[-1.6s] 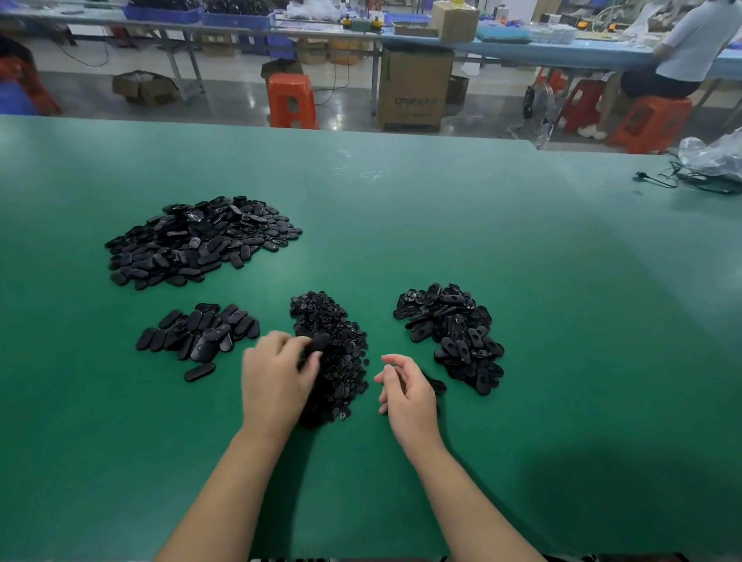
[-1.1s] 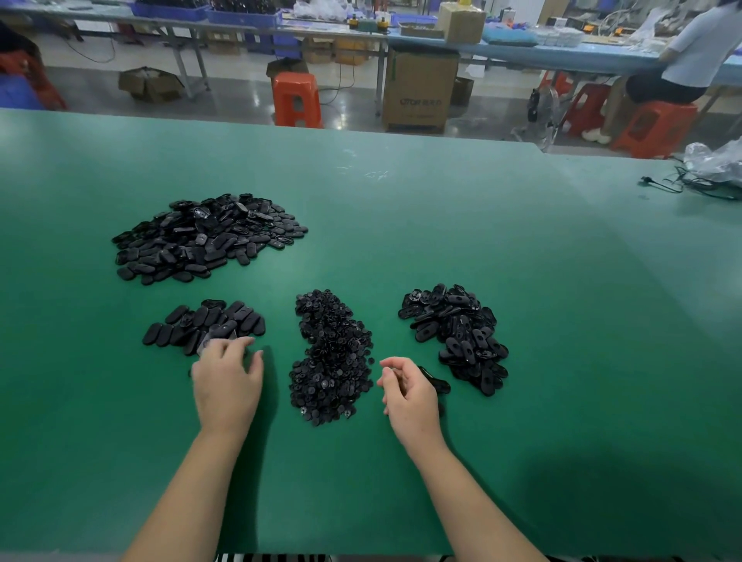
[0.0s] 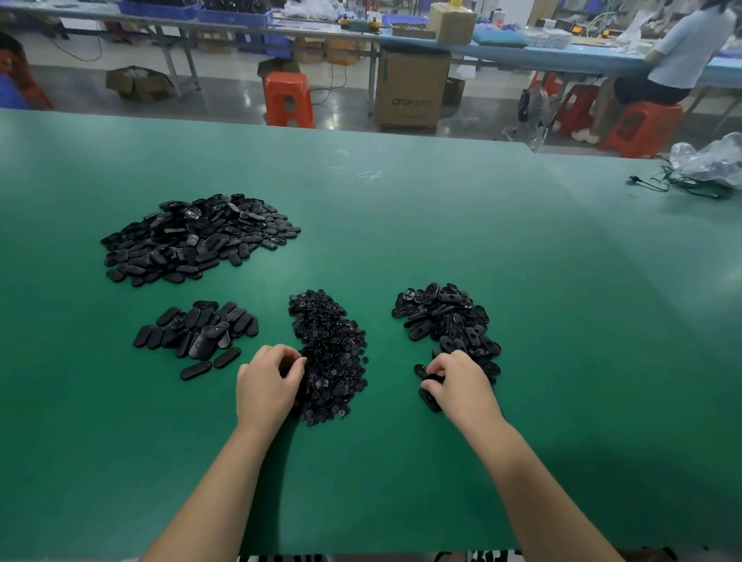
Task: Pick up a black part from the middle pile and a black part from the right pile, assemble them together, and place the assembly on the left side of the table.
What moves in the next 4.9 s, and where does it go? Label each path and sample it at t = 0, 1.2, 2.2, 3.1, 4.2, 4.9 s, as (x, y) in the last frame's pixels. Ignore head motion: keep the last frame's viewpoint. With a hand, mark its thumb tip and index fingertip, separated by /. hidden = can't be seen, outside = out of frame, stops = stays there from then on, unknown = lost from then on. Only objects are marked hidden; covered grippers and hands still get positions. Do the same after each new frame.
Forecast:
black oval plastic shell: (434, 380) (376, 366) (382, 364) (388, 359) (389, 364) (393, 364)
small black plastic button: hidden (294, 354) (367, 352) (385, 361) hidden hidden
left hand: (300, 358)/(299, 363) (290, 358)/(294, 351) (363, 355)/(368, 353) (381, 363)/(383, 357) (381, 366)/(386, 364) (383, 364)/(388, 367)
right hand: (425, 377)/(430, 371) (382, 371)/(376, 369) (391, 371)/(382, 358) (390, 371)/(384, 357) (392, 368)/(386, 365) (394, 367)/(389, 365)

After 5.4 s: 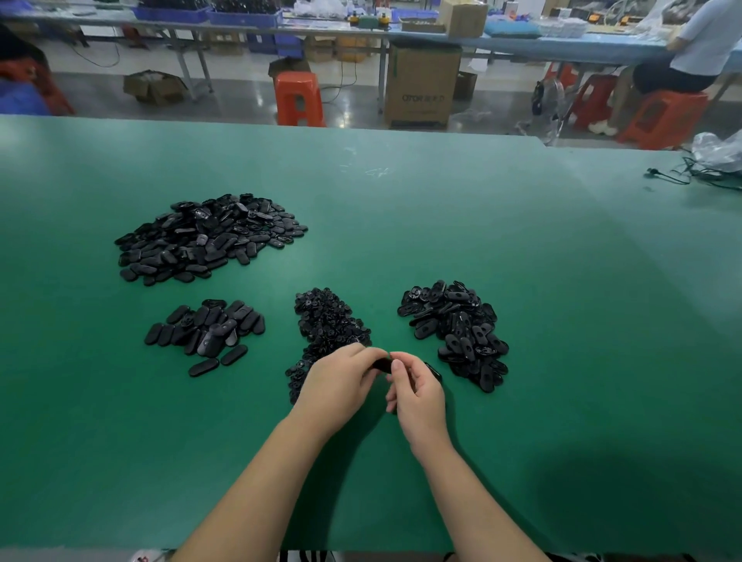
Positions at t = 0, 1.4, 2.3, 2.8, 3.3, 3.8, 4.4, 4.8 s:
black oval plastic shell: (384, 365) (226, 328) stops
black oval plastic shell: hidden (439, 401) (421, 383) (390, 362) (396, 361) (404, 359) (405, 367) (411, 360)
small black plastic button: hidden hidden hidden hidden hidden (286, 345) (342, 327) (365, 332)
left hand: (373, 369)/(384, 352) (286, 349)/(292, 345) (288, 352)/(302, 344) (299, 354)/(299, 357) (296, 352)/(294, 358) (281, 346)/(283, 353) (340, 333)/(342, 324) (360, 339)/(362, 334)
right hand: (396, 363)/(387, 360) (382, 377)/(371, 376) (420, 381)/(421, 382) (387, 365)/(382, 365) (399, 369)/(402, 348) (406, 367)/(402, 354) (408, 367)/(408, 357) (416, 359)/(405, 354)

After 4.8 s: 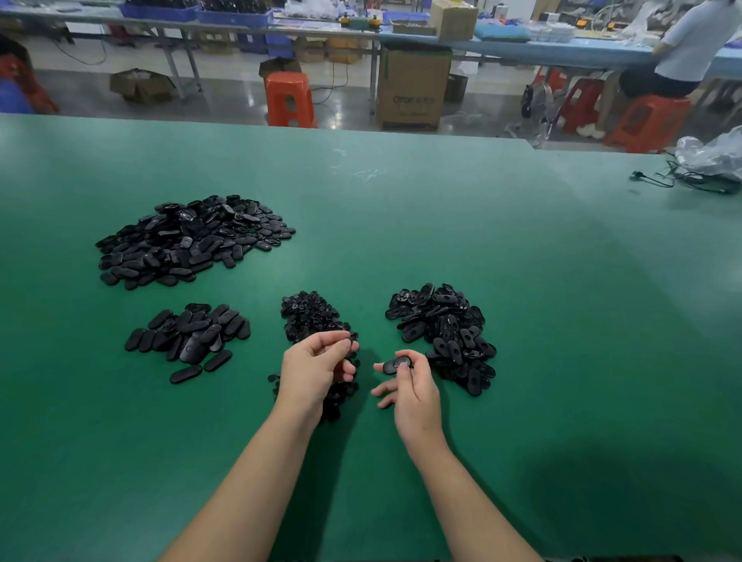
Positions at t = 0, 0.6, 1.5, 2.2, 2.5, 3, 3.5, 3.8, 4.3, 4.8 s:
black oval plastic shell: (398, 365) (398, 366) (398, 363) (390, 361) (384, 367) (387, 366) (389, 366) (387, 366) (300, 336) (169, 357)
small black plastic button: (352, 336) (362, 342) (392, 360) hidden hidden hidden hidden hidden hidden hidden
left hand: (346, 344)/(349, 338) (359, 348)/(364, 341) (389, 361)/(393, 361) (388, 363)/(382, 361) (382, 370)/(376, 361) (377, 371)/(380, 371) (381, 368)/(380, 371) (375, 370)/(383, 366) (296, 347)/(291, 331) (180, 347)/(165, 343)
right hand: (404, 364)/(392, 358) (405, 363)/(396, 356) (399, 368)/(389, 357) (395, 365)/(384, 364) (388, 373)/(384, 367) (390, 371)/(389, 370) (389, 370)/(388, 367) (389, 370)/(388, 367) (391, 369)/(384, 369) (388, 373)/(380, 374)

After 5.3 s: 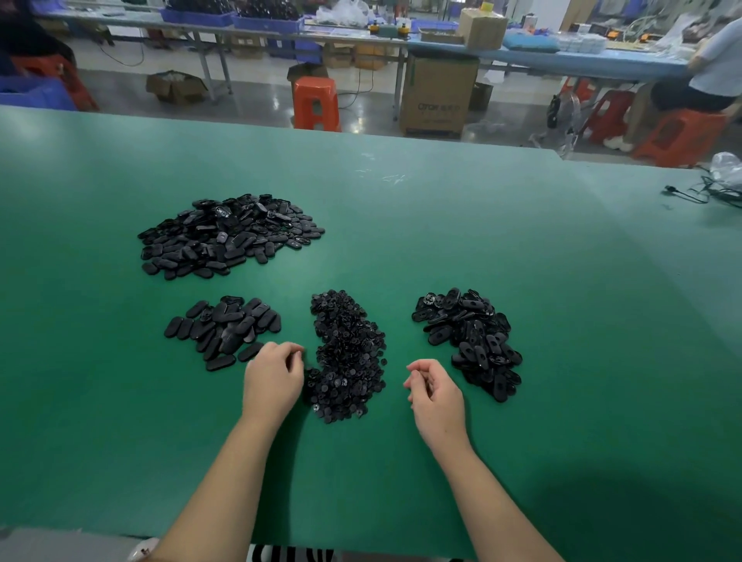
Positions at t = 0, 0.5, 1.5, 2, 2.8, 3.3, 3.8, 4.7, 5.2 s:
small black plastic button: hidden (305, 364) (297, 359) (335, 337) (407, 351) (415, 354) hidden hidden hidden
left hand: (294, 352)/(300, 350) (300, 365)/(301, 363) (295, 366)/(295, 366) (330, 345)/(337, 336) (405, 353)/(405, 353) (409, 356)/(416, 357) (412, 356)/(419, 356) (416, 362)/(417, 336) (409, 361)/(410, 358)
right hand: (415, 375)/(407, 375) (419, 376)/(411, 374) (426, 364)/(429, 341) (421, 369)/(418, 365) (421, 370)/(414, 357) (419, 368)/(410, 361) (421, 368)/(410, 362) stops

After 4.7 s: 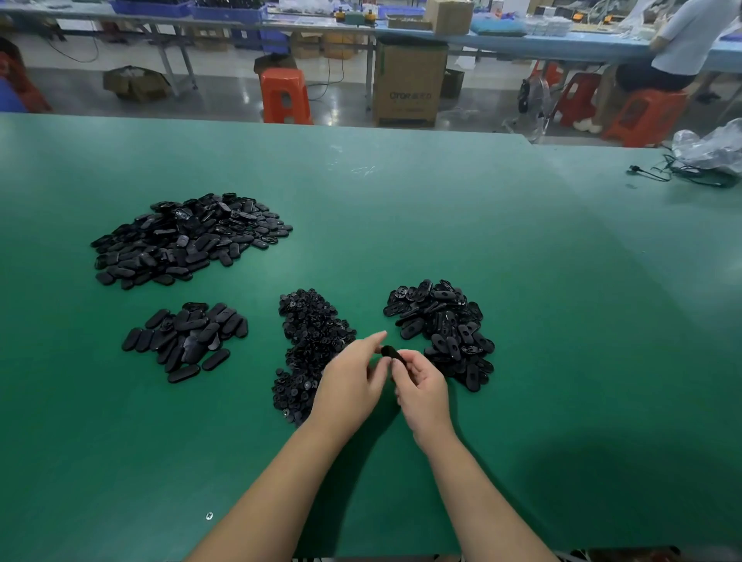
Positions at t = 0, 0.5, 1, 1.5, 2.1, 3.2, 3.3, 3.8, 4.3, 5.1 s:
left hand: (385, 359)/(385, 332) (379, 358)/(379, 355) (377, 360)/(376, 364) (380, 364)/(377, 367) (381, 358)/(386, 342) (251, 327)/(251, 321) (272, 340)/(274, 340) (280, 356)/(279, 344) (280, 355)/(278, 353) (285, 356)/(279, 358)
right hand: (392, 361)/(387, 360) (388, 362)/(385, 361) (389, 366)/(383, 361) (389, 364)/(382, 359) (396, 358)/(387, 358) (390, 363)/(379, 361) (390, 364)/(379, 362) (390, 367)/(379, 365) (391, 369)/(379, 366) (439, 350)/(433, 329)

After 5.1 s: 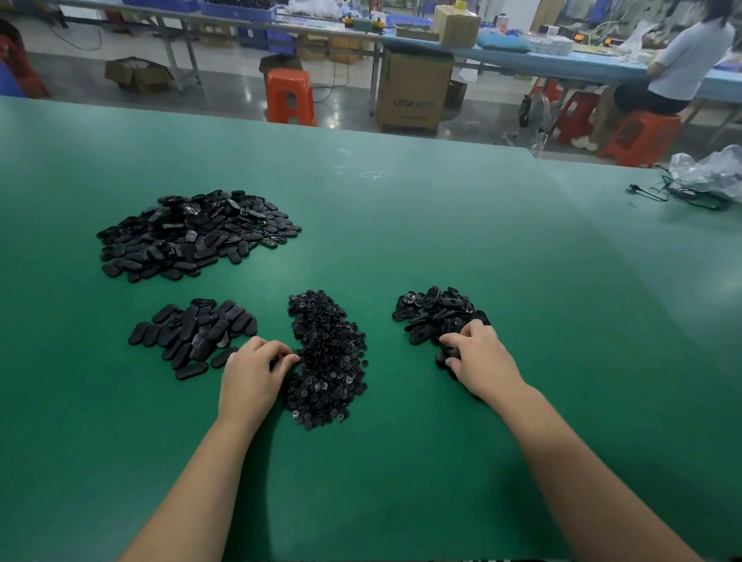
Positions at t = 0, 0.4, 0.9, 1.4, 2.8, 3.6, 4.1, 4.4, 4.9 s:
black oval plastic shell: hidden hidden (429, 338) (404, 347) (396, 357) (402, 359) (404, 358) (398, 356) (397, 357)
small black plastic button: (298, 356) (297, 356) (294, 352) (288, 350) (382, 350) (396, 355) (397, 354) hidden hidden
left hand: (295, 357)/(288, 359) (294, 358)/(288, 360) (290, 352)/(288, 358) (284, 353)/(285, 354) (379, 357)/(380, 354) (390, 357)/(397, 358) (391, 355)/(397, 355) (391, 356)/(391, 344) (397, 368)/(392, 360)
right hand: (448, 357)/(442, 336) (442, 360)/(430, 351) (428, 338)/(419, 342) (404, 356)/(410, 330) (406, 363)/(401, 361) (403, 364)/(398, 364) stops

